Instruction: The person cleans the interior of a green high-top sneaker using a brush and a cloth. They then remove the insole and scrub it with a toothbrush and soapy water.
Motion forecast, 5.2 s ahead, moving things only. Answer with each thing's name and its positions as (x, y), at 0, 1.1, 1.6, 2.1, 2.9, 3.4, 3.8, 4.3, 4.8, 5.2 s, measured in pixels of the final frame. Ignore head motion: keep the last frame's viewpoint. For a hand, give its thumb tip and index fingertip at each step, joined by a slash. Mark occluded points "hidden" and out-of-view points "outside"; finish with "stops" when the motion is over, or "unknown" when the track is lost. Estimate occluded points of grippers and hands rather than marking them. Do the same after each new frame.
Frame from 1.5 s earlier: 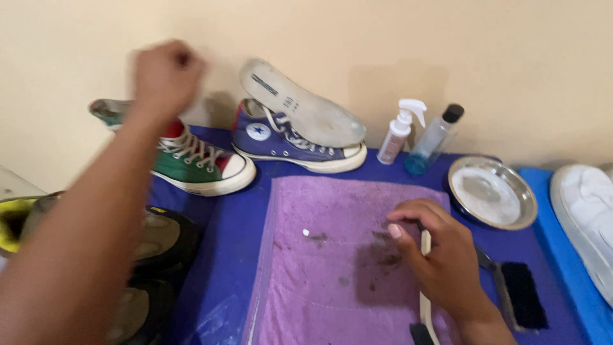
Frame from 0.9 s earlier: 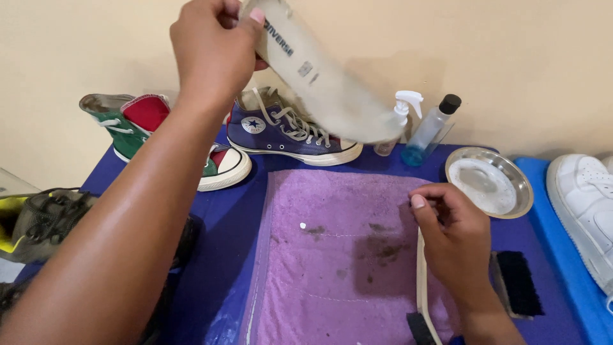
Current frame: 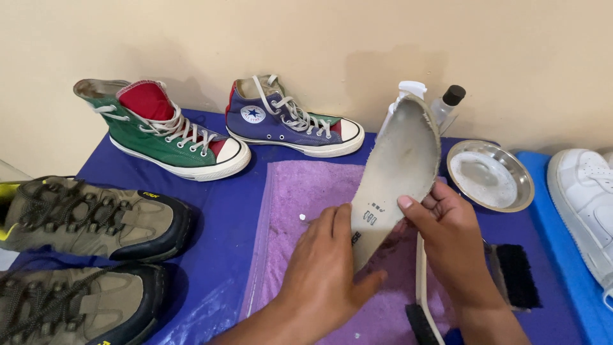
Converse insole with yellow and grey underside: (388, 187) (369, 173) (374, 175) (347, 184) (369, 198) (368, 196) (369, 197) (366, 197) (364, 212) (342, 214)
left hand: (384, 276)/(353, 212) (353, 228)/(331, 188) (348, 231)/(334, 189) (339, 212)/(362, 206) (359, 230)/(350, 237) (360, 231)/(353, 235) (362, 232)/(354, 237) (359, 230)/(346, 237) (357, 230)/(342, 243) (339, 207)/(348, 207)
right hand: (402, 198)/(398, 177) (409, 196)/(407, 193) (376, 228)/(349, 187) (418, 190)/(411, 185) (375, 219)/(390, 173) (374, 216)/(385, 174) (375, 217)/(383, 171) (381, 215)/(385, 167) (384, 207)/(393, 167) (358, 245)/(353, 215)

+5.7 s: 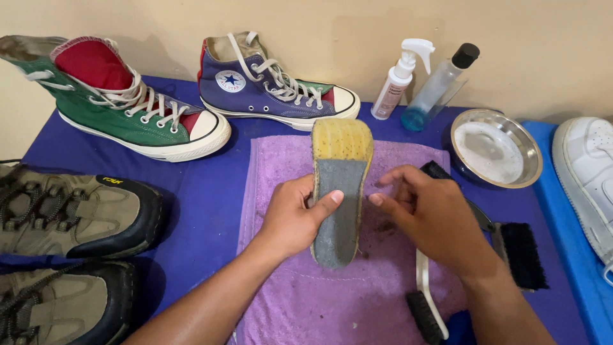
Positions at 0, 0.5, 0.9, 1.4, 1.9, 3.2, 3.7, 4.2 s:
black toothbrush with white bristles: (421, 187) (421, 187) (437, 218) (538, 143) (525, 153) (517, 156) (512, 156) (548, 139)
left hand: (340, 194)/(337, 200) (338, 192)/(339, 191) (339, 193)/(338, 193) (339, 190)/(320, 210) (310, 174)/(309, 217) (319, 176)/(303, 211) (323, 175)/(320, 209) (320, 171)/(329, 202)
right hand: (376, 200)/(381, 186) (448, 188)/(458, 201) (431, 213)/(439, 221) (536, 139)/(551, 146) (506, 144)/(501, 148) (501, 148)/(499, 148) (501, 149)/(498, 148) (552, 134)/(548, 131)

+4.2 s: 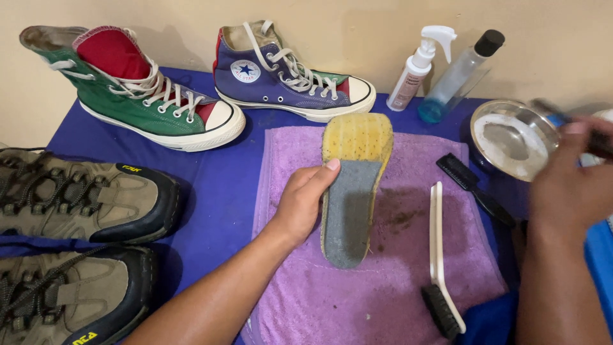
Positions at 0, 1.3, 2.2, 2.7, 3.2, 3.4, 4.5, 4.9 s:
Converse insole with yellow and grey underside: (351, 187) (351, 200) stops
black toothbrush with white bristles: (579, 130) (442, 173) (431, 161) (429, 156) (442, 152) (423, 166) (437, 154) (407, 172)
left hand: (336, 163)/(344, 194) (361, 190)/(360, 184) (361, 193)/(366, 169) (362, 193)/(367, 175) (360, 192)/(364, 175) (360, 193)/(365, 175) (363, 192)/(363, 182) (362, 190)/(363, 180)
right hand: (582, 126)/(578, 124) (460, 165)/(443, 163) (443, 147)/(433, 148) (434, 144)/(430, 145) (447, 141)/(445, 141) (420, 157)/(421, 158) (447, 145)/(440, 142) (413, 162)/(409, 160)

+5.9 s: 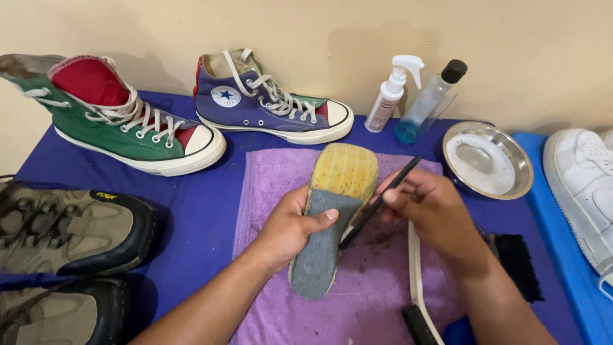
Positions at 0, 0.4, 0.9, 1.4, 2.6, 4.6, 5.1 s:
black toothbrush with white bristles: (380, 202) (411, 176) (415, 174) (417, 176) (390, 197) hidden hidden
right hand: (383, 196)/(380, 190) (418, 165)/(413, 163) (423, 165)/(417, 162) (424, 167)/(419, 166) (389, 191)/(385, 192) unknown

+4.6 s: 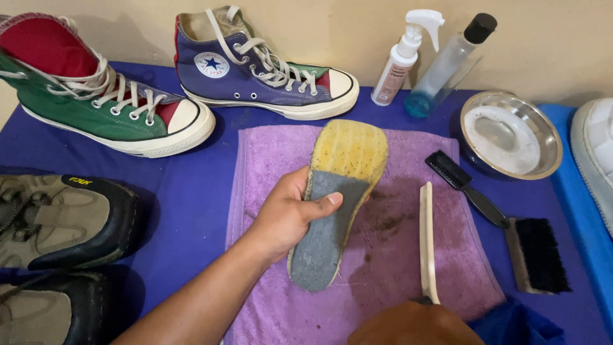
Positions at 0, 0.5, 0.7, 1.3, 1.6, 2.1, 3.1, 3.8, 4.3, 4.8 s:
black toothbrush with white bristles: hidden hidden hidden (570, 154) (575, 145) (556, 149) (575, 137) (420, 183) (419, 180) (415, 190)

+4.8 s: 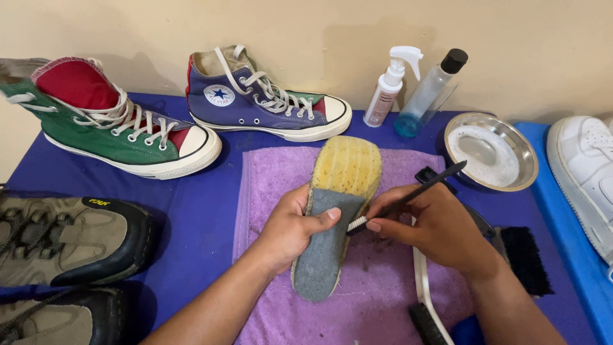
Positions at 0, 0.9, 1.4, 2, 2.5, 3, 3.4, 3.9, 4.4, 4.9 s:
black toothbrush with white bristles: (407, 198) (406, 188) (401, 193) (390, 205) (402, 192) (371, 223) (363, 238) (392, 203) (369, 225) (385, 214)
right hand: (368, 226)/(367, 214) (374, 215)/(372, 213) (369, 223)/(367, 217) (360, 233)/(358, 229) (369, 219)/(367, 215) (350, 258)/(351, 261) (342, 272)/(348, 277) (361, 233)/(356, 231) (349, 257)/(355, 266) (362, 252)/(367, 245)

